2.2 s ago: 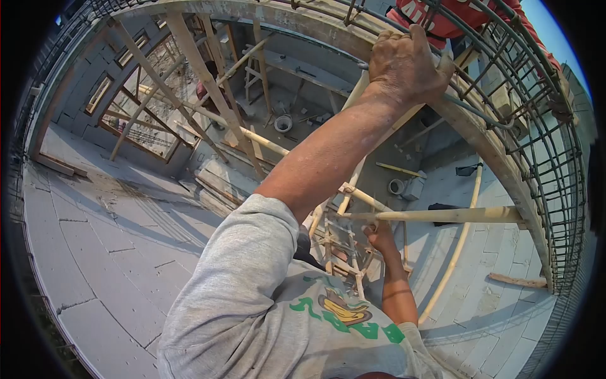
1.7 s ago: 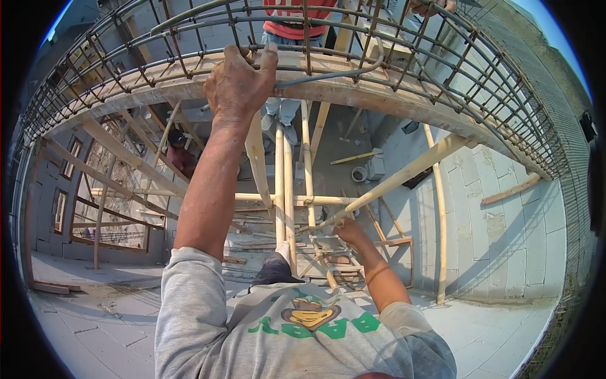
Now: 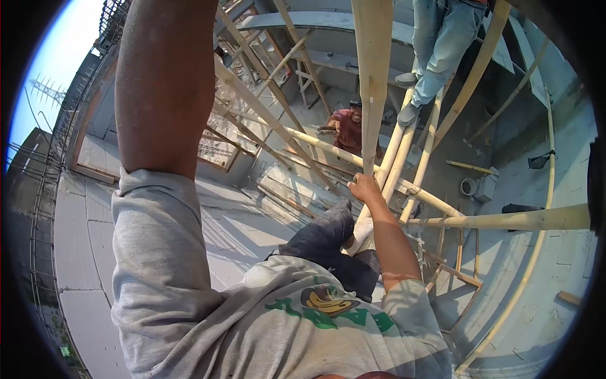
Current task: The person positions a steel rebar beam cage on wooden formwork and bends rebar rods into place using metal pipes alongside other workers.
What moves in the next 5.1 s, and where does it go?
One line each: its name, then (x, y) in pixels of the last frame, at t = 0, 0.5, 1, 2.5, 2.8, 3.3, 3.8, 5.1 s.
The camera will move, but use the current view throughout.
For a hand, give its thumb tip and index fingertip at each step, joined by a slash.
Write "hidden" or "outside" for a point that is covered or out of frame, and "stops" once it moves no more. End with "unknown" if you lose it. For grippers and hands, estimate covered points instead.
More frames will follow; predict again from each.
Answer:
rusty brown rebar bending bar: hidden hidden hidden (387, 187) (344, 164) (290, 186) (264, 198) (501, 226)

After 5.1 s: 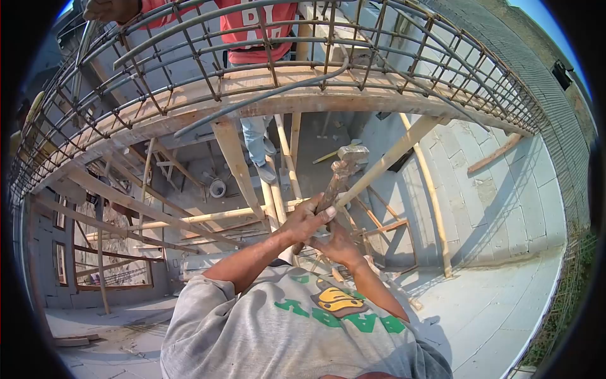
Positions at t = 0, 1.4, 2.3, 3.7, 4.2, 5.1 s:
rusty brown rebar bending bar: (328, 197) (416, 136) (415, 126) (384, 155) (363, 164) (371, 159)
grey hooked rebar rod: (260, 97) (256, 93) (257, 82) (255, 76) (254, 73) (256, 85)
left hand: (333, 210)/(333, 212) (191, 78)/(177, 70) (235, 107)/(210, 95) (221, 85)/(220, 81) (216, 86)/(212, 81) (206, 72)/(204, 83)
right hand: (308, 237)/(320, 223) (446, 186)/(446, 195) (442, 205)/(457, 210) (389, 253)/(417, 254) (347, 253)/(376, 270) (382, 259)/(394, 253)

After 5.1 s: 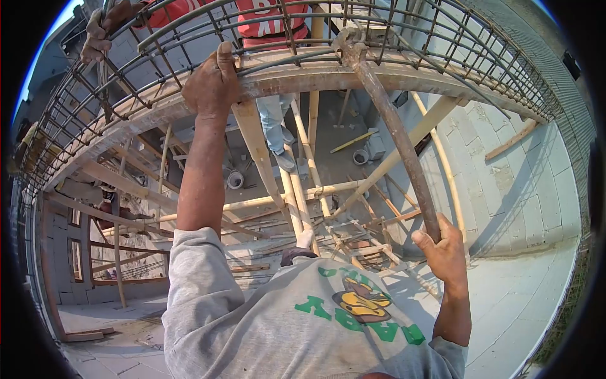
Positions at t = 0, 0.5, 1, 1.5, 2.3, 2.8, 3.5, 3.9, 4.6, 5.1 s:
rusty brown rebar bending bar: (398, 133) (328, 136) (264, 212) (229, 211) (230, 145) (252, 149) (322, 164) (331, 183) (201, 269) (228, 169)
grey hooked rebar rod: (279, 63) (256, 68) (241, 55) stops
left hand: (229, 48)/(226, 63) (232, 50)/(223, 62) (186, 113)/(189, 110) (244, 302)/(216, 265) (216, 240)/(211, 222) (181, 69)/(148, 52) (190, 77)/(159, 50) (192, 77)/(158, 50) (192, 70)/(160, 50) (194, 75)/(160, 55)
right hand: (413, 234)/(424, 229) (360, 234)/(374, 227) (242, 269)/(250, 263) (206, 237)/(214, 234) (197, 190)/(202, 197) (222, 199)/(225, 207) (316, 236)/(325, 238) (311, 208)/(319, 216) (176, 269)/(183, 171) (223, 361)/(197, 300)

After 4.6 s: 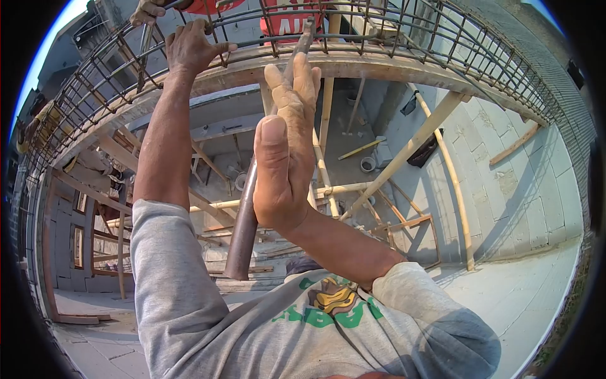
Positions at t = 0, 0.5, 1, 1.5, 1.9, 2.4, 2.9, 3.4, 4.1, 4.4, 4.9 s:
rusty brown rebar bending bar: (260, 161) (281, 105) (271, 115) (267, 111) (224, 116) (239, 125) (277, 116) (289, 130) (343, 119) (361, 113) (436, 153)
left hand: (235, 48)/(206, 28) (237, 51)/(207, 31) (232, 51)/(210, 31) (231, 47)/(211, 31) (226, 41)/(212, 28) (225, 45)/(209, 27) (229, 53)/(207, 29) (249, 133)/(293, 128) (364, 128)/(363, 134) (366, 122)/(372, 133) (429, 122)/(417, 119)
right hand: (250, 136)/(258, 84) (249, 300)/(230, 229) (231, 263)/(243, 252) (225, 254)/(233, 248) (186, 245)/(187, 238) (198, 243)/(201, 240) (248, 281)/(254, 272) (293, 266)/(294, 261) (360, 210)/(368, 184) (369, 197)/(372, 188) (421, 221)/(420, 224)

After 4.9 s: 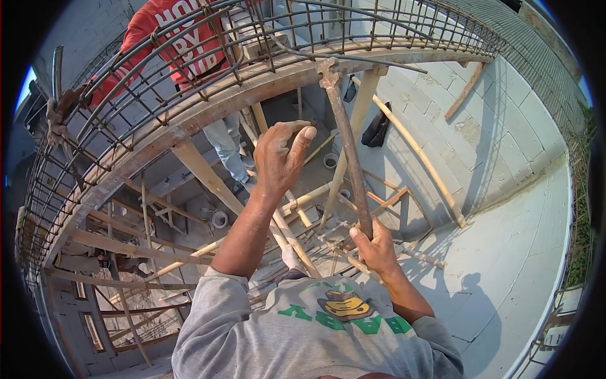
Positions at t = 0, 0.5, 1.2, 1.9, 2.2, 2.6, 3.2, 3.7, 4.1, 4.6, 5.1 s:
rusty brown rebar bending bar: (350, 152) (410, 135) (421, 118) (436, 104) (435, 103) (433, 105) (394, 111) (324, 89) (326, 77) (331, 91) (330, 88)
grey hooked rebar rod: (185, 95) (185, 95) (185, 95) (185, 95) (185, 95) (217, 88) (223, 82) (223, 84) (223, 84) (225, 79) (179, 109)
left hand: (314, 132)/(306, 131) (321, 61)/(303, 42) (329, 57)/(304, 32) (341, 51)/(310, 32) (266, 88)/(230, 73) (205, 69)/(182, 78) (204, 63)/(189, 84) (201, 64)/(189, 85) (203, 66)/(190, 86) (207, 85)/(186, 83) (353, 89)/(379, 111)
right hand: (353, 231)/(357, 231) (409, 202)/(418, 203) (429, 177)/(437, 185) (452, 162)/(459, 172) (452, 164)/(458, 174) (449, 166)/(455, 176) (400, 179)/(409, 189) (370, 140)/(381, 142) (383, 122)/(397, 125) (384, 144)/(397, 137) (390, 144)/(397, 129)

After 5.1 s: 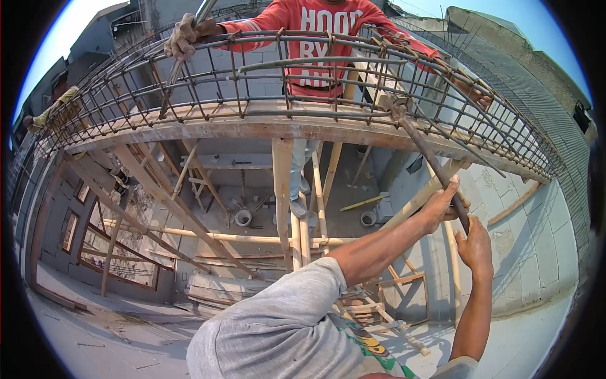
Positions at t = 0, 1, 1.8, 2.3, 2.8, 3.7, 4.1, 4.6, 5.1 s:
rusty brown rebar bending bar: (436, 166) hidden (437, 169) (438, 170) (436, 172) (442, 171) (435, 171) (429, 193) (412, 202)
shiny silver bending pipe: (185, 47) (185, 47) outside outside (340, 30) (488, 242) (480, 252) (489, 222) (429, 133)
left hand: (453, 176)/(460, 200) (454, 181)/(462, 206) (454, 174)/(461, 198) (452, 173)/(461, 198) (451, 176)/(459, 200) (464, 184)/(466, 187) (459, 188)/(462, 196) (447, 199)/(445, 216) (419, 200)/(423, 226)
right hand: (457, 229)/(467, 219) (247, 39)/(244, 27) outside outside outside (477, 232)/(484, 232) (470, 237)/(474, 239) (471, 225)/(482, 225) (436, 156)/(436, 153)

